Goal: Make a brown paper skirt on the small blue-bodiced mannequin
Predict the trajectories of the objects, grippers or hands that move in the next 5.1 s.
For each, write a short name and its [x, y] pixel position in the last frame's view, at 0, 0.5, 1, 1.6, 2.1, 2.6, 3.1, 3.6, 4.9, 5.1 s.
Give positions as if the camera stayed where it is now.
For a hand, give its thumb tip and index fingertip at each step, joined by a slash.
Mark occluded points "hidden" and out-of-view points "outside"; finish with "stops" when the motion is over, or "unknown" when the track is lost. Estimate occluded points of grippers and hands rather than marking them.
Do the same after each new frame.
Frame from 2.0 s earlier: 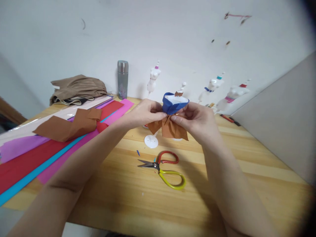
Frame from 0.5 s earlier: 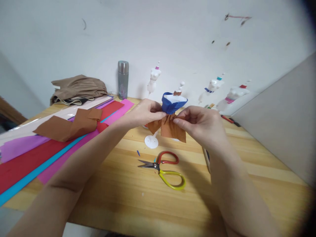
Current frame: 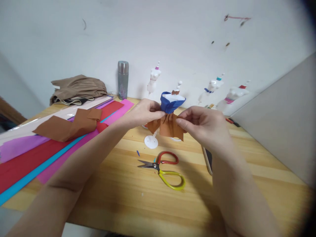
left hand: [163, 116]/[162, 119] [163, 115]/[163, 118] [164, 116]/[167, 117] [164, 116]/[166, 116] [162, 118]/[166, 118] [154, 102]/[149, 108] [154, 130]/[147, 130] [148, 133]/[146, 128] [165, 118]/[157, 123] [164, 119]/[158, 122]
right hand: [174, 120]/[179, 122] [168, 120]/[175, 125] [174, 117]/[179, 122] [176, 118]/[177, 121] [168, 119]/[175, 122] [168, 118]/[176, 121] stops

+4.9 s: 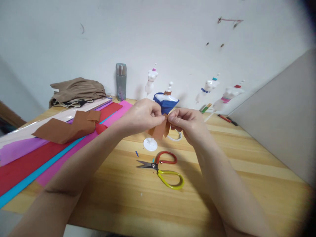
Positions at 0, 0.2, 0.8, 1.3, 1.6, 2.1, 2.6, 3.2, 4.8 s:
brown paper skirt piece: [161, 129] [160, 129] [163, 123] [162, 125] [162, 124] [155, 126] [152, 123] [151, 124] [145, 120]
left hand: [162, 118]/[154, 123] [161, 119]/[155, 123] [171, 131]/[154, 133] [156, 126]/[149, 125] [155, 125]/[147, 121] [152, 123]/[147, 122] [152, 120]/[143, 117] [152, 124]/[138, 120] unknown

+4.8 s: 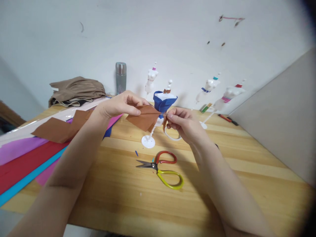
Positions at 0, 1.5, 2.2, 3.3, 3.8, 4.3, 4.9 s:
brown paper skirt piece: [145, 119] [142, 119] [146, 121] [147, 124] [147, 127] [148, 128] [168, 120]
right hand: [163, 114]/[170, 119] [164, 114]/[170, 118] [165, 114]/[170, 111] [168, 115]/[171, 113] [156, 128]/[161, 124] [158, 125]/[167, 130] [181, 120]/[184, 121]

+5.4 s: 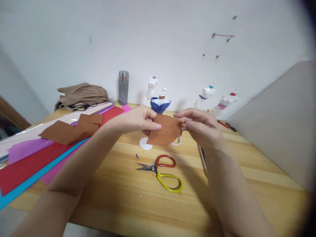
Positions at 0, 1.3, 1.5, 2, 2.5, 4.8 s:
brown paper skirt piece: [164, 130] [159, 127] [159, 128] [157, 129] stops
right hand: [182, 121]/[175, 119] [166, 121]/[174, 123] [164, 123]/[171, 126] [160, 123]/[168, 126] [159, 122]/[167, 126] [161, 122]/[161, 125]

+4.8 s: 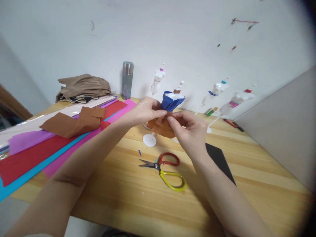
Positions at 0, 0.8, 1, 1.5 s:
right hand: [168, 118]/[167, 121] [168, 117]/[169, 120] [168, 117]/[170, 119] [167, 115]/[176, 119]

